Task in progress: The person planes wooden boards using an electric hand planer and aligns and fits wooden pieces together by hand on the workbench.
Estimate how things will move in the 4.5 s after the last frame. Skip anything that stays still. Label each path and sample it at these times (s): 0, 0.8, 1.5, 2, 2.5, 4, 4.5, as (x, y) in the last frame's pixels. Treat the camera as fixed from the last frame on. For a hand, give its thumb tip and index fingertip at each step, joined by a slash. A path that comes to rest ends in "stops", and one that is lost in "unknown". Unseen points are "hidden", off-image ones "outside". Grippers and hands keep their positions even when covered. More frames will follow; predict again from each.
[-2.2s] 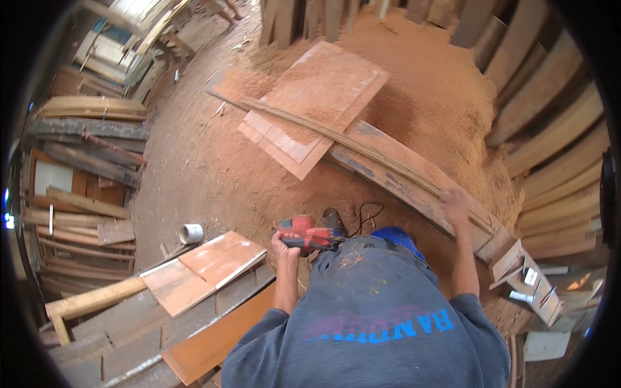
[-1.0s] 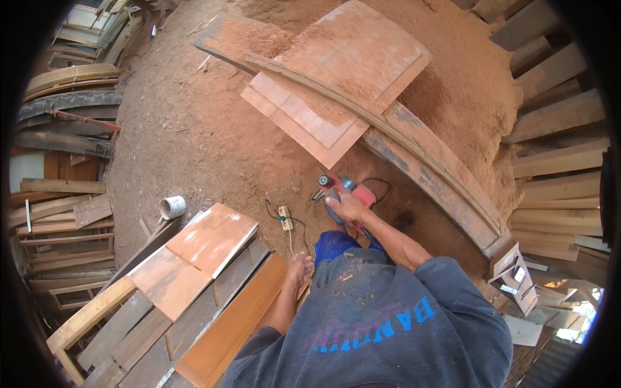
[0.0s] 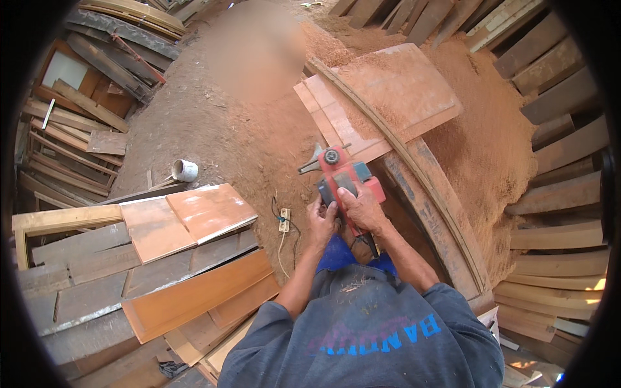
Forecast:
red electric hand planer: (347, 182) (307, 98) (341, 163) (311, 111) (305, 98) (315, 120) (302, 92)
left hand: (333, 203)/(327, 194) (296, 107)/(299, 111) (335, 182)/(326, 176) (304, 125)/(305, 123) (297, 112)/(297, 111) (310, 140)/(305, 134) (293, 105)/(291, 104)
right hand: (339, 192)/(343, 194) (297, 92)/(302, 102) (336, 176)/(344, 183) (303, 113)/(315, 123) (298, 95)/(304, 108) (310, 124)/(317, 134) (290, 88)/(298, 96)

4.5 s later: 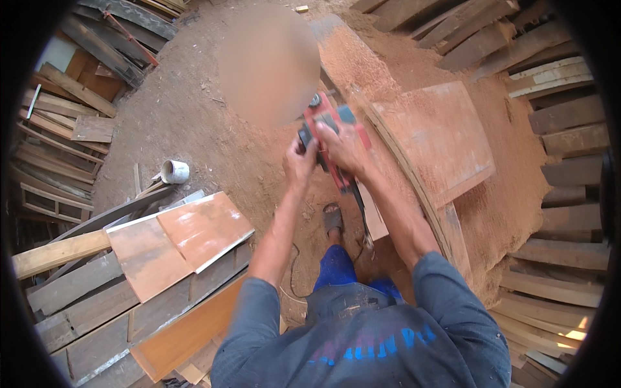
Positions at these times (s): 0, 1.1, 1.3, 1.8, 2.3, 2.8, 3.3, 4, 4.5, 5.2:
red electric hand planer: (329, 127) (344, 161) (339, 159) (306, 216) (327, 216) (341, 199) (344, 160) (353, 183) (324, 120) (371, 236)
left hand: (315, 141)/(312, 136) (338, 182)/(326, 166) (293, 175)/(292, 169) (269, 248)/(269, 249) (344, 142)/(329, 134) (333, 229)/(313, 213) (340, 182)/(325, 172) (347, 205)/(336, 193) (307, 130)/(310, 131) (361, 256)/(349, 242)
right hand: (318, 127)/(324, 133) (343, 174)/(348, 182) (338, 172)/(343, 180) (308, 228)/(316, 234) (319, 231)/(327, 237) (344, 218)/(346, 219) (341, 172)/(348, 178) (352, 201)/(355, 206) (320, 115)/(327, 133) (370, 261)/(373, 255)

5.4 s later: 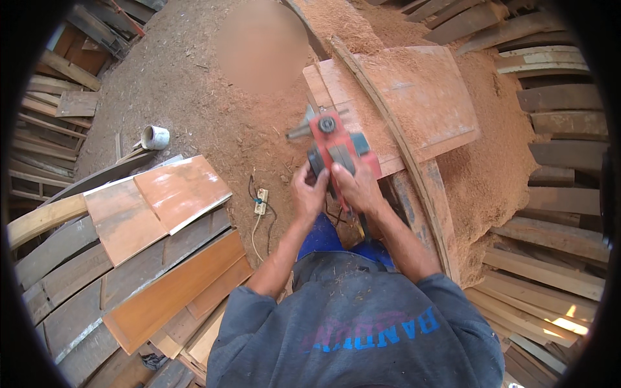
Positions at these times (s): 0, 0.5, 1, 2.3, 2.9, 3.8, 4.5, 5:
red electric hand planer: (338, 148) (374, 123) (373, 157) (314, 88) (334, 141) (305, 68) (324, 115) (292, 126)
left hand: (325, 172)/(316, 160) (342, 151)/(344, 154) (339, 206)/(339, 208) (305, 106)/(296, 103) (322, 160)/(313, 154) (293, 83)/(289, 83) (313, 132)/(304, 128) (255, 68)/(240, 69)
right hand: (334, 166)/(339, 169) (425, 120)/(393, 124) (400, 161)/(390, 164) (308, 94)/(313, 104) (334, 156)/(337, 165) (297, 66)/(302, 83) (317, 125)/(324, 131) (275, 148)/(287, 145)

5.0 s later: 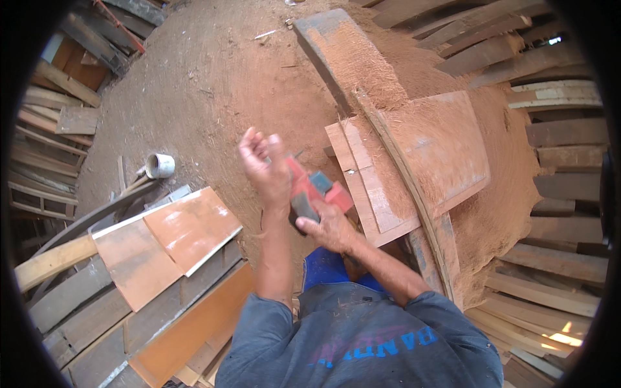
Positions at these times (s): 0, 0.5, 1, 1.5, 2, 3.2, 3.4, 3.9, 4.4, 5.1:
red electric hand planer: (313, 194) (319, 229) (321, 233) (349, 254) (369, 244) (339, 263) (369, 272) (385, 273) (372, 273) (370, 259)
left hand: (275, 136)/(254, 131) (371, 200)/(366, 197) (363, 228)/(357, 228) (338, 270)/(322, 256) (359, 260)/(344, 243) (307, 188)/(287, 181) (354, 201)/(349, 195) (347, 204)/(347, 201) (343, 207)/(334, 191) (342, 210)/(332, 191)
right hand: (299, 222)/(308, 211) (317, 252)/(324, 245) (321, 255)/(326, 250) (352, 276)/(353, 278) (368, 269)/(368, 260) (334, 282)/(336, 267) (353, 284)/(358, 272) (376, 265)/(384, 261) (358, 271)/(370, 259) (358, 256)/(366, 252)

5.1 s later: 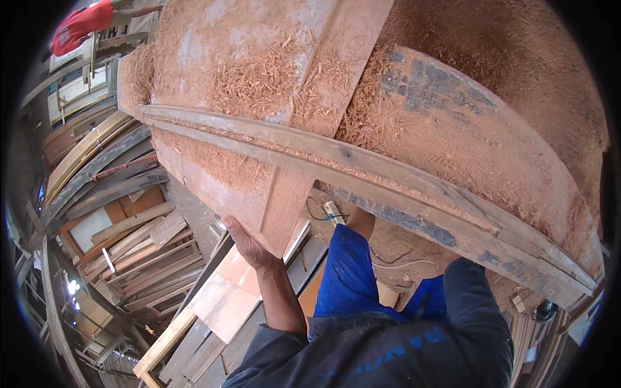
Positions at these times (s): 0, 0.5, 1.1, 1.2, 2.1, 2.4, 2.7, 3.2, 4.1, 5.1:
red electric hand planer: (427, 192) (420, 176) stops
small grooved wooden block: hidden hidden hidden hidden hidden outside (247, 352) (263, 234) (219, 226) (215, 195)
left hand: (223, 220)/(226, 193) (227, 208)/(238, 180) (250, 162)/(266, 152) (254, 165)/(265, 162) (405, 275)/(404, 269) (381, 289)/(385, 280) (292, 346)/(291, 280) (268, 231)/(267, 207) (222, 218)/(231, 201) (210, 184)/(216, 169)
right hand: (429, 189)/(440, 175) (449, 207)/(458, 196) (557, 316)/(554, 319) (567, 309)/(567, 318) unknown

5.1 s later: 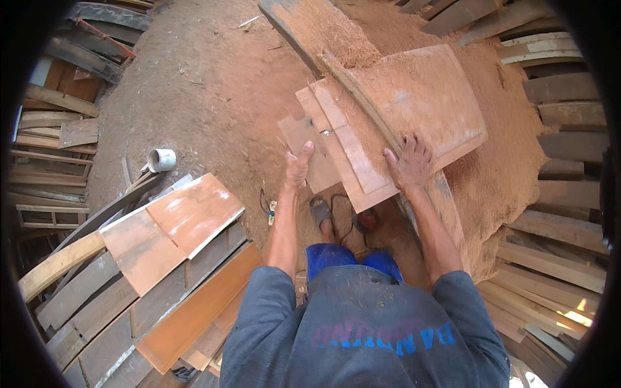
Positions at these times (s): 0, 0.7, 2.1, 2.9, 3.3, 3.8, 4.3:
small grooved wooden block: (310, 153) (319, 166) (295, 185) (320, 158) (314, 159) (303, 253) (338, 226)
left hand: (311, 144)/(304, 134) (320, 159)/(312, 148) (265, 180)/(300, 170) (315, 148)/(306, 143) (312, 147)/(292, 141) (300, 250)/(292, 244) (337, 235)/(328, 220)
right hand: (387, 151)/(408, 135) (386, 147)/(406, 132) (390, 151)/(410, 137) (389, 151)/(409, 135) (389, 149)/(410, 135) (393, 135)/(413, 119) (355, 240)/(352, 231)

